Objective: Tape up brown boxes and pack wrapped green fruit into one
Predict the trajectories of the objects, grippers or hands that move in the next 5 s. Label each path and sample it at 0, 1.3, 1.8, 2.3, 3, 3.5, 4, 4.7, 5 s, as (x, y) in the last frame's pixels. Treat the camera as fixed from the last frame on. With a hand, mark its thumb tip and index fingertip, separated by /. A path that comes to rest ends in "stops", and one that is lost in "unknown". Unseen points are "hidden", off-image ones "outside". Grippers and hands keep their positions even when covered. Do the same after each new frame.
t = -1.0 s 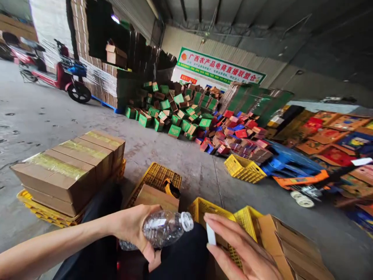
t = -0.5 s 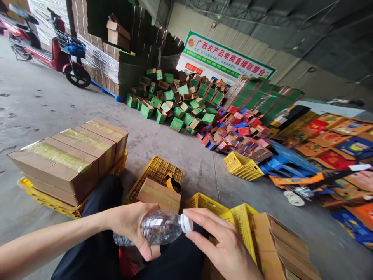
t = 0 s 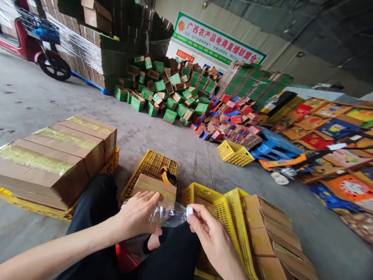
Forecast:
left hand: (157, 230)/(160, 204) (147, 213)/(152, 196) (143, 200)/(143, 183) (147, 196)/(148, 183) (153, 200)/(153, 185) (152, 206)/(153, 185) (146, 201)/(146, 181) (138, 201)/(140, 179) (147, 208)/(152, 187)

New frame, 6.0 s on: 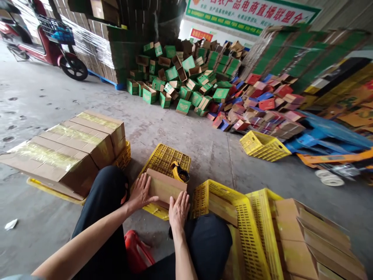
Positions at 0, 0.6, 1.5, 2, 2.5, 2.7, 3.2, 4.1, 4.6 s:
left hand: (157, 196)/(150, 177) (160, 208)/(158, 183) (153, 194)/(148, 176) (149, 179)/(145, 176) (154, 181)/(161, 175) (149, 181)/(157, 172) (155, 194)/(158, 176) (172, 205)/(169, 181) (171, 206)/(169, 180)
right hand: (173, 198)/(183, 192) (164, 192)/(168, 184) (163, 189)/(168, 182) (180, 192)/(187, 185) (156, 191)/(162, 178) (149, 188)/(150, 178) (155, 194)/(158, 181) (174, 191)/(172, 181) (176, 197)/(173, 185)

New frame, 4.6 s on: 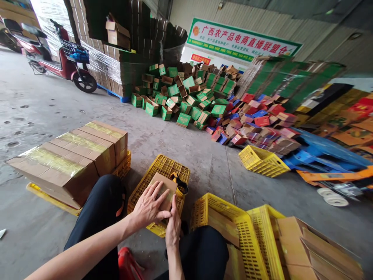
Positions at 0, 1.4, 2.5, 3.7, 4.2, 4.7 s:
left hand: (169, 216)/(168, 190) (146, 200)/(145, 186) (151, 216)/(153, 197) (148, 215)/(149, 193) stops
right hand: (174, 208)/(172, 195) (165, 213)/(177, 206) (153, 204)/(159, 196) (176, 203)/(177, 201) (179, 204)/(178, 203) (158, 208)/(165, 200)

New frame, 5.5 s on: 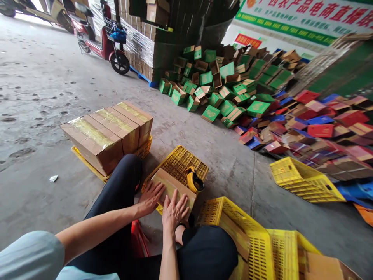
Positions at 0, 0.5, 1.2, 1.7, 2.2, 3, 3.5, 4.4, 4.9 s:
left hand: (158, 203)/(166, 187) (155, 209)/(163, 191) (153, 204)/(163, 191) (157, 210)/(164, 189) (162, 211)/(168, 189) (164, 193)/(158, 175) (164, 192)/(157, 175) (164, 192)/(157, 175) (161, 186)/(154, 172)
right hand: (168, 197)/(177, 191) (168, 197)/(177, 191) (168, 197)/(177, 191) (168, 197)/(176, 191) (175, 203)/(185, 198) (183, 208)/(192, 208) (185, 217)/(186, 215) (187, 208)/(192, 205) (187, 210)/(192, 204)

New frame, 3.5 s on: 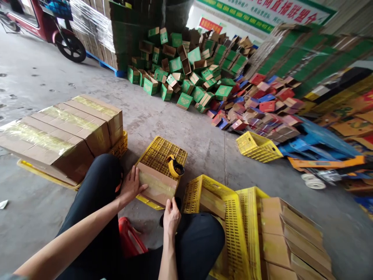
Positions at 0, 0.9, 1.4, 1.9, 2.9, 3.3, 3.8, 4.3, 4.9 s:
small taped brown cardboard box: (156, 186) (156, 185) (154, 185) (164, 188) (157, 182) (159, 183) (153, 178) (152, 174) (153, 174)
left hand: (147, 183)/(138, 168) (147, 183)/(138, 168) (143, 178)/(134, 166) (155, 184)/(157, 169) (157, 184)/(162, 175) (159, 186)/(164, 177) (149, 171)/(154, 164) (156, 168)/(158, 156) (157, 166)/(157, 154)
right hand: (170, 200)/(172, 198) (170, 192)/(176, 188) (171, 193)/(175, 187) (145, 183)/(164, 171) (194, 183)/(193, 182) (195, 184)/(194, 182) (168, 170)/(170, 165) (165, 165)/(169, 160) (174, 166)/(170, 162)

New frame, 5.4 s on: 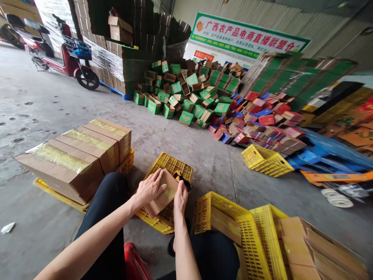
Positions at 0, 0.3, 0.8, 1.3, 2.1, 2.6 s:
left hand: (164, 183)/(163, 170) (166, 182)/(164, 169) (157, 173)/(157, 165) (152, 181)/(155, 178) (151, 178)/(150, 172) (150, 179)/(147, 170)
right hand: (181, 180)/(175, 179) (187, 178)/(175, 180) (171, 179)/(172, 180) (171, 177)/(173, 176) (159, 167)/(155, 171) (156, 173)/(156, 170)

